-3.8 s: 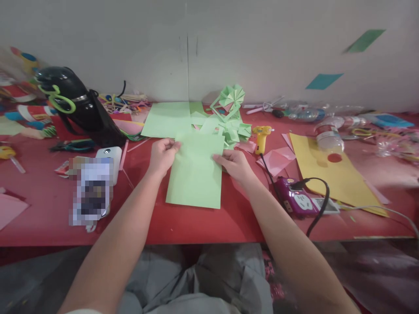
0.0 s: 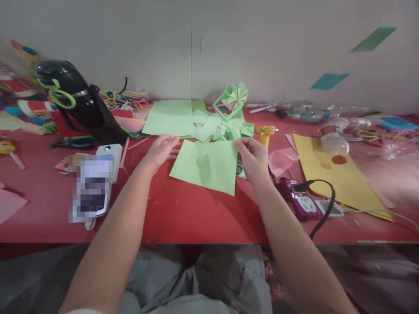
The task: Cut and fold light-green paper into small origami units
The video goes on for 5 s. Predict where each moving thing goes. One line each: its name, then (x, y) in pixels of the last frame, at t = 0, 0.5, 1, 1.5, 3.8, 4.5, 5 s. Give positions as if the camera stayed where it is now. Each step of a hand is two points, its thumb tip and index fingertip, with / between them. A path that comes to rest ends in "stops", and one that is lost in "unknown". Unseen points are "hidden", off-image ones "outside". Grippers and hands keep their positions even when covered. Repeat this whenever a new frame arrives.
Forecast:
light-green paper sheet: (206, 165) (198, 185) (203, 204) (183, 174) (210, 174) (200, 180) (200, 181)
left hand: (180, 138)/(178, 139) (187, 149)/(188, 151) (202, 158)/(203, 160) (167, 139)/(167, 139) (198, 145)/(197, 150) (184, 150)/(189, 148) (187, 159)/(191, 150)
right hand: (236, 142)/(235, 144) (219, 157)/(215, 157) (212, 167)/(213, 171) (222, 169)/(225, 174) (221, 149)/(215, 149) (224, 152)/(221, 154) (226, 152)/(226, 147)

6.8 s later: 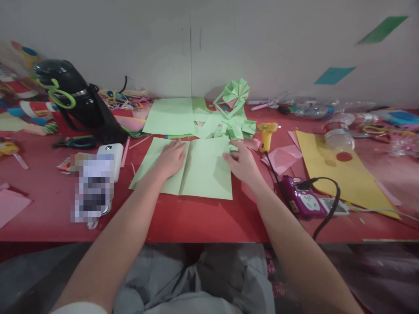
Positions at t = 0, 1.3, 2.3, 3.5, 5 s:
light-green paper sheet: (198, 167) (198, 167) (199, 168) (203, 162) (203, 158)
right hand: (224, 154)/(227, 142) (228, 157)/(225, 146) (225, 152)/(226, 147) (224, 157)/(223, 147) (223, 159)/(222, 152)

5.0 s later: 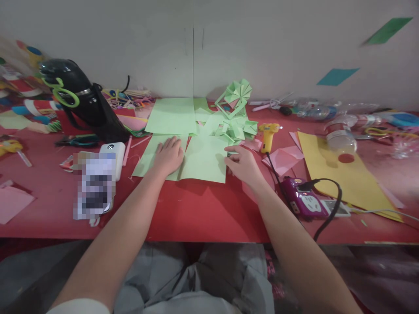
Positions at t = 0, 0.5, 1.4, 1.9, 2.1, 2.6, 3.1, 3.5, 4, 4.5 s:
left hand: (180, 148)/(182, 141) (179, 147)/(181, 145) (178, 148)/(180, 142) (178, 148)/(180, 144) (178, 148)/(180, 144) (180, 150)/(180, 142) (180, 150)/(178, 142) (180, 150)/(179, 142) (179, 149)/(182, 149) (191, 145)/(189, 141)
right hand: (225, 159)/(224, 152) (217, 155)/(219, 151) (216, 160)/(216, 160) (213, 171)/(212, 166) (215, 173)/(213, 169) (216, 172)/(213, 164) (218, 176)/(216, 169) (220, 179)/(217, 170) (225, 170)/(219, 163) (228, 175)/(221, 168)

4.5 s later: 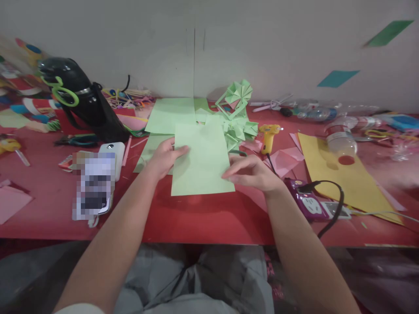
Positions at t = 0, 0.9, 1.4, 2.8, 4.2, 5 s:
light-green paper sheet: (201, 160) (207, 171) (197, 163) (219, 136) (212, 154) (212, 156)
left hand: (191, 145)/(189, 142) (194, 142)/(199, 143) (188, 146)/(189, 141) (173, 129)/(189, 134) (191, 136)/(191, 138) (199, 148)/(203, 139)
right hand: (229, 176)/(223, 169) (211, 164)/(207, 147) (202, 187)/(192, 157) (229, 145)/(224, 141) (221, 152)/(220, 151) (217, 154)/(216, 152)

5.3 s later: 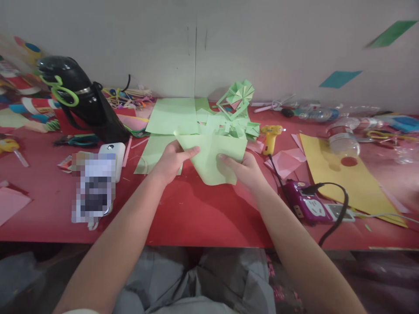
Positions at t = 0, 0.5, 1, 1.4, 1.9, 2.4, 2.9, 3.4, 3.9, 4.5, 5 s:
light-green paper sheet: (213, 157) (211, 158) (208, 159) (208, 163) (209, 162) (208, 161) (212, 166) (215, 165) (216, 163) stops
left hand: (201, 148)/(201, 140) (199, 146)/(195, 137) (194, 141)/(190, 126) (192, 141)/(184, 133) (194, 142)/(181, 139) (189, 142)/(180, 137) (195, 141)/(186, 137) (193, 138)/(184, 136) (190, 140)/(183, 127) (184, 138)/(180, 133) (179, 135)/(177, 131)
right hand: (220, 155)/(218, 153) (219, 156)/(220, 155) (216, 160)/(216, 152) (215, 164)/(215, 158) (216, 158)/(215, 153) (215, 160)/(215, 155) (220, 153)/(219, 153) (224, 153)/(222, 149) (227, 151)/(225, 149) stops

